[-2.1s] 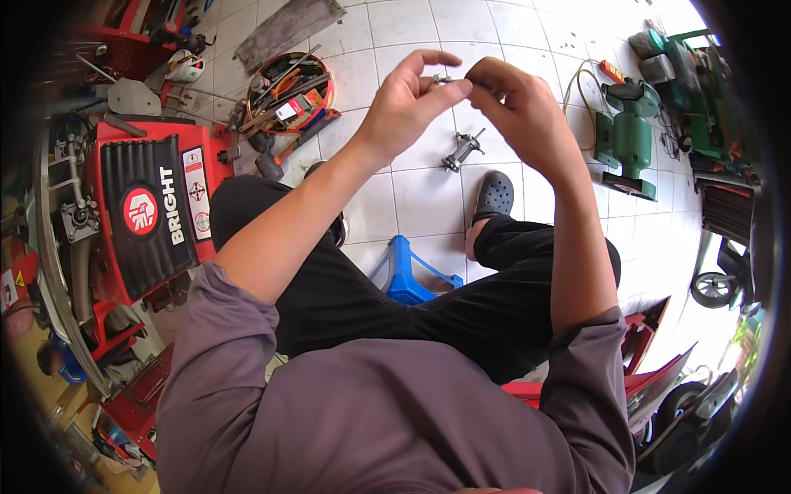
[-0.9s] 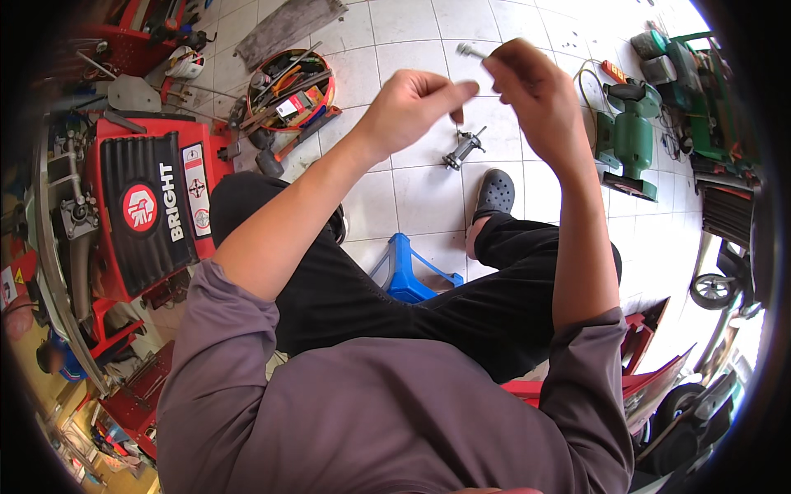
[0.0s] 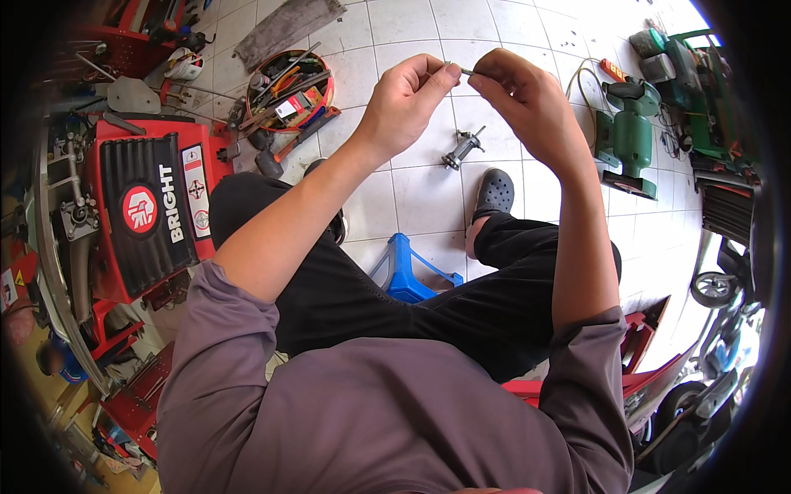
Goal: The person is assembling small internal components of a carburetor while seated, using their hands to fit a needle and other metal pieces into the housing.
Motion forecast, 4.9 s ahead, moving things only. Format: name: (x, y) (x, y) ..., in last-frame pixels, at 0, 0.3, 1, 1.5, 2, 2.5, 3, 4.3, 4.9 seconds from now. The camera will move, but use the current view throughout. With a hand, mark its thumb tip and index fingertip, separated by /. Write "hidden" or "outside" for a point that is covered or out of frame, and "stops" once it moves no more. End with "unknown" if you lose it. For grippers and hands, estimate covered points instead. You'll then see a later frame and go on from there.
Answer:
dark metal cage-like housing with rod and side bolts: (463, 148) (463, 148) (463, 148) (463, 148) (463, 148) (463, 148) hidden (510, 102) (497, 110)
silver bolt with thin pin tip: (463, 72) (462, 75) (456, 78) (457, 82) (456, 88) (446, 85) (464, 84) (465, 67) (470, 69)
left hand: (456, 68)/(457, 83) (455, 68)/(457, 82) (453, 69)/(455, 90) (448, 67)/(448, 98) (448, 72)/(454, 89) (440, 68)/(449, 82) (456, 66)/(471, 81) (455, 62)/(472, 63) (465, 65)/(474, 61)
right hand: (477, 83)/(485, 82) (477, 83)/(484, 82) (470, 84)/(474, 83) (463, 91)/(469, 85) (461, 99)/(470, 89) (461, 109)/(466, 110) (454, 132)/(480, 136) (522, 96)/(512, 88) (507, 100)/(503, 92)

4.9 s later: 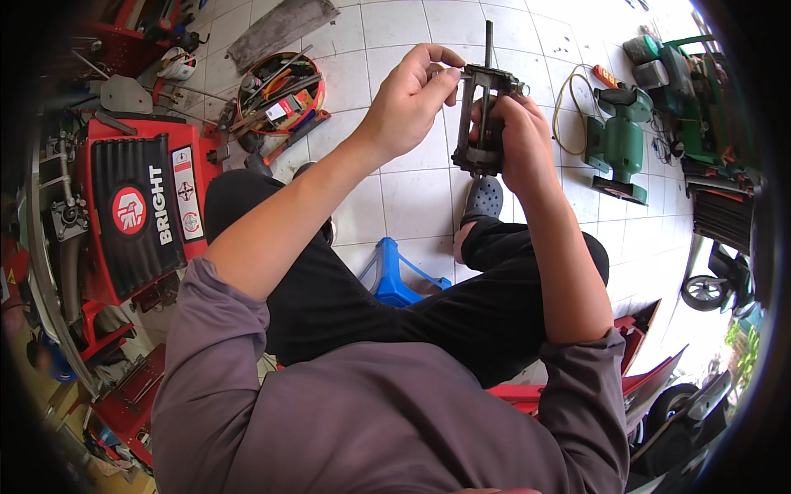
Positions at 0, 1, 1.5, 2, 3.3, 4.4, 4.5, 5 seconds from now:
dark metal cage-like housing with rod and side bolts: (486, 116) (500, 109) (492, 111) (487, 115) (458, 116) (443, 94) stops
silver bolt with thin pin tip: (459, 74) (429, 86) hidden hidden hidden (466, 102) (472, 98) (478, 94)
left hand: (454, 70)/(463, 66) (436, 85)/(444, 79) (455, 87)/(456, 88) (459, 99)/(469, 94) (452, 100)/(460, 98) (436, 81)/(445, 81) (435, 82)/(447, 84) (436, 85)/(446, 89)
right hand: (496, 106)/(492, 97) (513, 102)/(505, 91) (508, 105)/(503, 94) (502, 105)/(497, 97) (469, 110)/(462, 92) (444, 106)/(455, 114) (449, 100)/(453, 108) (452, 91)/(452, 99)

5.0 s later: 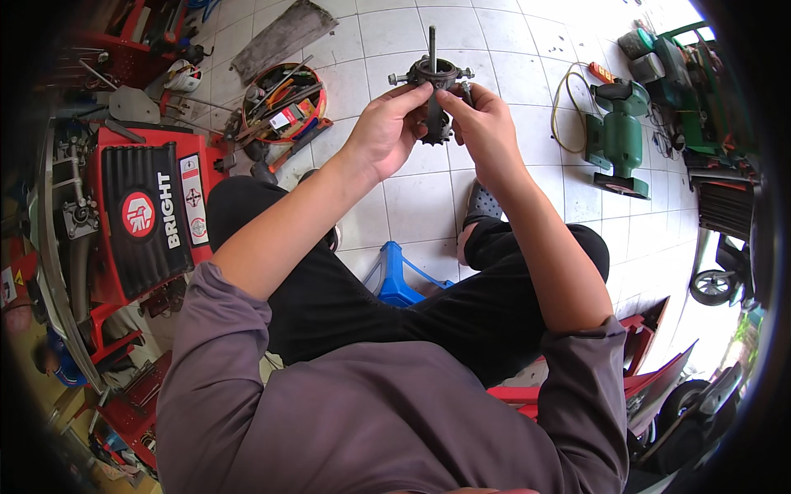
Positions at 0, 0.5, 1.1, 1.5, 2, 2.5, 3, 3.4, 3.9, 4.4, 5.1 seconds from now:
dark metal cage-like housing with rod and side bolts: (434, 99) (437, 103) (429, 102) (427, 110) (424, 111) (424, 115) stops
silver bolt with thin pin tip: (466, 91) (467, 95) (455, 94) (447, 94) (438, 100) stops
left hand: (425, 85)/(435, 89) (427, 88)/(438, 91) (417, 84)/(432, 88) (418, 88)/(429, 93) (418, 93)/(424, 96) (423, 93)/(429, 99) (422, 92)/(428, 99) (422, 95)/(427, 103) (420, 93)/(426, 101) (422, 94)/(428, 104) (420, 100)/(425, 103)
right hand: (441, 89)/(442, 97) (445, 94)/(443, 98) (458, 82)/(457, 96) (443, 98)/(442, 88) (435, 109)/(433, 89) (432, 112)/(434, 99) (431, 107)/(440, 98) (432, 104)/(454, 107) (430, 115)/(431, 102) (432, 108)/(438, 102) (436, 115)/(424, 95)

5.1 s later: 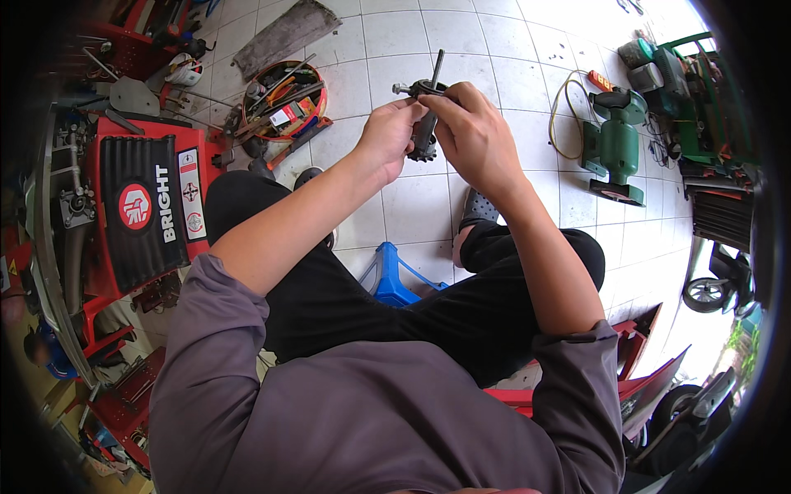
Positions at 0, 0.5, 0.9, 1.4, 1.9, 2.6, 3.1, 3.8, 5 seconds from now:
right hand: (440, 116)/(429, 97) (434, 110)/(457, 114) (431, 116)/(436, 108) (436, 108)/(455, 114) (443, 101)/(461, 110) (436, 115)/(442, 111) (435, 110)/(460, 122) (436, 116)/(447, 116) (435, 113)/(446, 115)

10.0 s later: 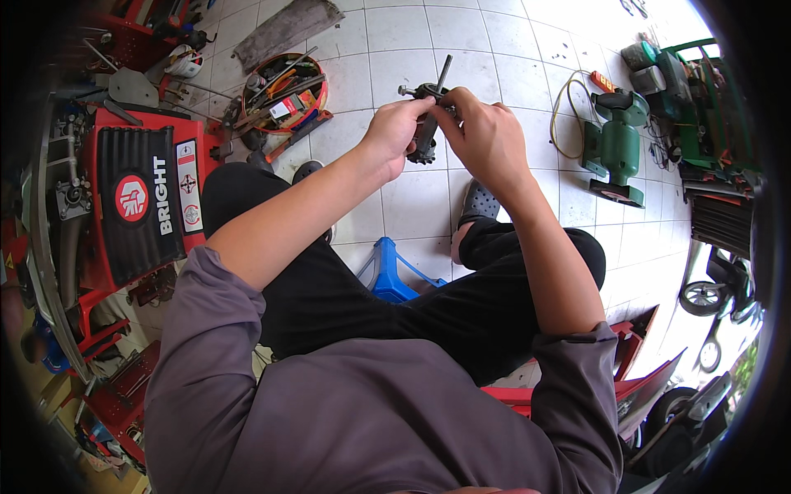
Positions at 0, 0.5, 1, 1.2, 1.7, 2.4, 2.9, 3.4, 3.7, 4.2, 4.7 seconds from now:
left hand: (430, 98)/(434, 108) (431, 100)/(433, 109) (430, 102)/(435, 109) (429, 100)/(433, 109) (430, 101)/(433, 108) (430, 101)/(432, 109) (430, 101)/(433, 110) (432, 102)/(434, 110) (432, 103)/(434, 110) (439, 107)/(442, 116) (440, 110)/(444, 124)
right hand: (438, 112)/(453, 111) (441, 115)/(454, 113) (443, 115)/(451, 110) (444, 114)/(451, 110) (442, 118)/(451, 109) (440, 118)/(449, 108) (442, 113)/(450, 110) (441, 114)/(456, 111) (443, 112)/(462, 115) (449, 116)/(465, 124) (448, 117)/(467, 122)

